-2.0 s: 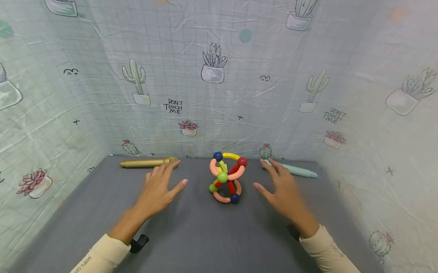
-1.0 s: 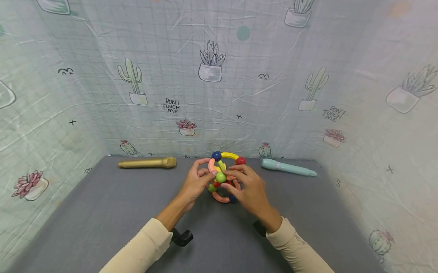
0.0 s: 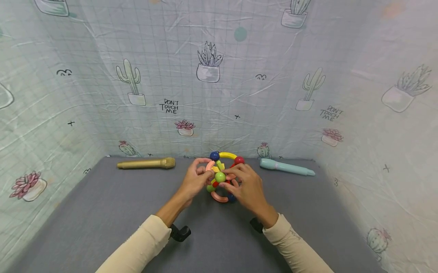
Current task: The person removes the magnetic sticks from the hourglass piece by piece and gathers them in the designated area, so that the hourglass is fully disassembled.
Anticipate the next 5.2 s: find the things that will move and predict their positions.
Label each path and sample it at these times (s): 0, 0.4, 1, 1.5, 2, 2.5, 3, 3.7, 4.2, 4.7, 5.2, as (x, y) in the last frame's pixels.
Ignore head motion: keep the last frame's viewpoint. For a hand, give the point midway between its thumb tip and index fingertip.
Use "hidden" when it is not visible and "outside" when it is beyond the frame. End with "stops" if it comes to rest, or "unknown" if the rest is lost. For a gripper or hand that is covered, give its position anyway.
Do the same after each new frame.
pink curved magnetic stick: (209, 166) (204, 169) (161, 186) (123, 208) (107, 222) (105, 224) stops
green magnetic ball: (220, 177) (220, 177) (220, 177) (220, 177) (220, 177) (220, 177) (220, 177) (220, 178) (219, 177) (212, 171) (176, 172)
left hand: (211, 166) (204, 171) (160, 186) (122, 208) (106, 222) (121, 204) (195, 185) (223, 179) (221, 177) (215, 171) (178, 172)

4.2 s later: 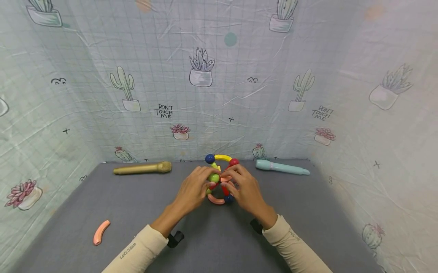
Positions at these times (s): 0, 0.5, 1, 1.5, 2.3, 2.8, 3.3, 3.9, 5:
green magnetic ball: (214, 179) (207, 174) (172, 176) (145, 178) (141, 182) stops
left hand: (216, 179) (210, 173) (174, 176) (146, 177) (143, 180) (179, 163) (206, 158) (212, 159) (207, 163)

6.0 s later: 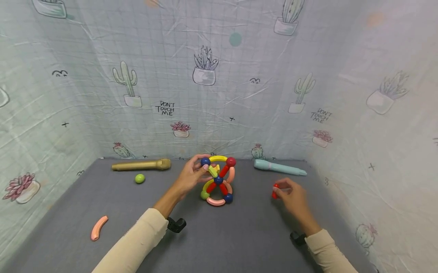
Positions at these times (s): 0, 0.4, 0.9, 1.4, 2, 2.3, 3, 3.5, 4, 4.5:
red straight magnetic stick: (275, 191) (285, 202) stops
pink curved magnetic stick: (231, 174) (231, 174) (231, 174) (231, 174) (231, 174) (231, 174) (233, 175) (232, 176) (230, 179) (200, 185)
left hand: (208, 161) (208, 161) (208, 161) (210, 161) (209, 159) (210, 160) (233, 173) (232, 174) (231, 176) (202, 183)
right hand: (273, 187) (283, 198) (268, 186) (235, 159) (225, 156) stops

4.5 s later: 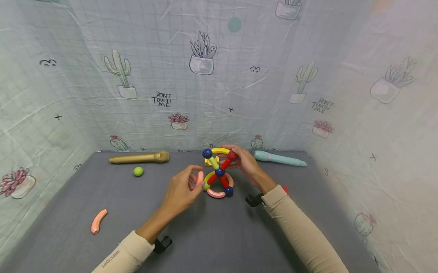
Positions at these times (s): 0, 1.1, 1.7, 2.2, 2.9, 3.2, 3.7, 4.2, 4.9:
pink curved magnetic stick: (200, 179) (119, 214) (116, 216) stops
blue magnetic ball: (207, 153) (207, 153) (207, 153) (207, 153) (207, 154) (207, 154) (206, 155) (194, 151) (157, 159)
left hand: (202, 177) (121, 209) (122, 204) (164, 180) (207, 155) (209, 156) (209, 156) (196, 152) (157, 160)
right hand: (225, 148) (225, 149) (224, 148) (222, 148) (215, 151) stops

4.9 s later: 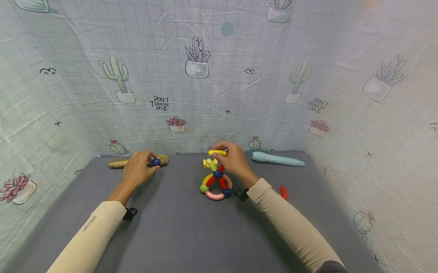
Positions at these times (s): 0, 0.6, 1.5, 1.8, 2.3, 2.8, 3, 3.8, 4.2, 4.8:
blue magnetic ball: (155, 162) (153, 171) stops
yellow curved magnetic stick: (218, 152) (218, 155) (215, 155) (214, 153) (214, 153) (218, 153) (218, 152) (200, 146) (172, 160) (142, 200)
left hand: (156, 163) (153, 171) (186, 163) (203, 162) (212, 159) (213, 157) (213, 155) (198, 145) (171, 158) (142, 194)
right hand: (210, 153) (211, 152) (213, 150) (215, 148) (216, 147) (222, 152) (225, 155) stops

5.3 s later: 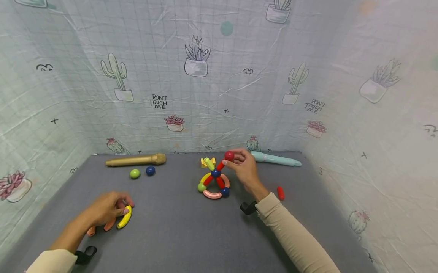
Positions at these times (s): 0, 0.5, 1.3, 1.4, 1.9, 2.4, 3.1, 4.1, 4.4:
red magnetic ball: (229, 155) (227, 155) (226, 154) (225, 153) (222, 151) (187, 150) (127, 166) (127, 169) (126, 171)
left hand: (129, 209) (161, 184) (222, 153) (223, 153) (221, 153) (187, 152) (127, 168) (143, 164) (174, 165)
right hand: (224, 157) (221, 156) (222, 155) (222, 155) (221, 155) (220, 156) (217, 162) stops

